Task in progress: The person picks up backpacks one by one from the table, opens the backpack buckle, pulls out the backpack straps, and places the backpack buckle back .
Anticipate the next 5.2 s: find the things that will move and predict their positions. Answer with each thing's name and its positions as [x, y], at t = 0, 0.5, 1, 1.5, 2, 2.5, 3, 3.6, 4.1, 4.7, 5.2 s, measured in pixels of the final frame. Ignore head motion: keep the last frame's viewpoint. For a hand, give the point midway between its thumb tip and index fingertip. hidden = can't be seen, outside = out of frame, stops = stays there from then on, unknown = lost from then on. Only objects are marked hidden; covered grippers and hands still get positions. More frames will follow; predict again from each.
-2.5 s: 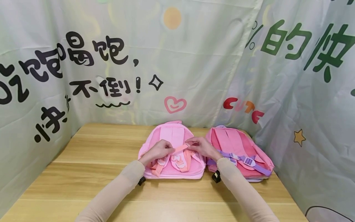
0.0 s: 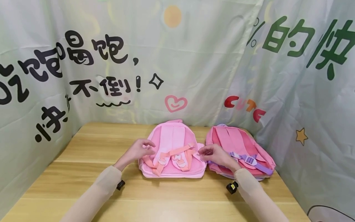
light pink backpack with peach straps: [172, 150] [172, 151] [169, 151] [163, 151] [159, 151] [157, 150] [149, 151] [135, 150] [126, 150] [115, 149] [108, 149]
left hand: [158, 151] [154, 156] [149, 158] [143, 157] [138, 158] [136, 158] [127, 158] [112, 158] [101, 156] [89, 154] [82, 153]
right hand: [202, 157] [203, 158] [200, 159] [193, 160] [188, 159] [187, 158] [180, 160] [166, 160] [155, 160] [143, 158] [135, 158]

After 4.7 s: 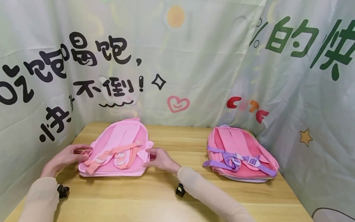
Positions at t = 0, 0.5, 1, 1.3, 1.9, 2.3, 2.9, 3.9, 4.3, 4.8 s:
light pink backpack with peach straps: [118, 149] [111, 149] [103, 149] [101, 149] [97, 149] stops
left hand: [92, 154] [85, 153] [75, 154] [71, 153] [69, 151] [73, 144] [102, 137] [146, 139] [162, 146] [181, 152]
right hand: [146, 159] [138, 159] [130, 158] [126, 158] [124, 158] [132, 156] [159, 153] [197, 151] [210, 148] [231, 146]

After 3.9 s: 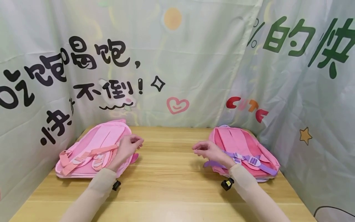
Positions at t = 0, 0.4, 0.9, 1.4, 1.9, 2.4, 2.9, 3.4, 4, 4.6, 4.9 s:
coral pink backpack with purple straps: [242, 154] [242, 154] [242, 154] [242, 154] [242, 154] [241, 153] [237, 154] [232, 154] [223, 155] [211, 155] [206, 155]
left hand: [146, 141] [162, 147] [181, 152] [196, 154] [208, 157] [218, 160] [216, 161] [212, 162] [202, 164] [187, 164] [183, 164]
right hand: [196, 151] [210, 148] [231, 146] [250, 148] [262, 150] [267, 153] [265, 154] unknown

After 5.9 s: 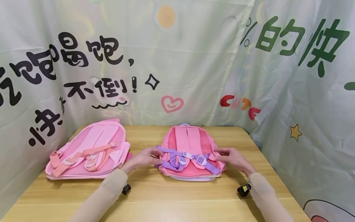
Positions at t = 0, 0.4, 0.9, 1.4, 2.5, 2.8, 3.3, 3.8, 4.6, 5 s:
coral pink backpack with purple straps: [190, 152] [184, 152] [178, 152] [173, 152] stops
left hand: [165, 161] [160, 160] [153, 158] [148, 158] [145, 157] [145, 154] [149, 145] [165, 148] [170, 155] [170, 155]
right hand: [218, 155] [213, 155] [206, 154] [201, 154] [198, 154] [199, 153] [194, 148] [179, 152] [172, 156] [171, 157]

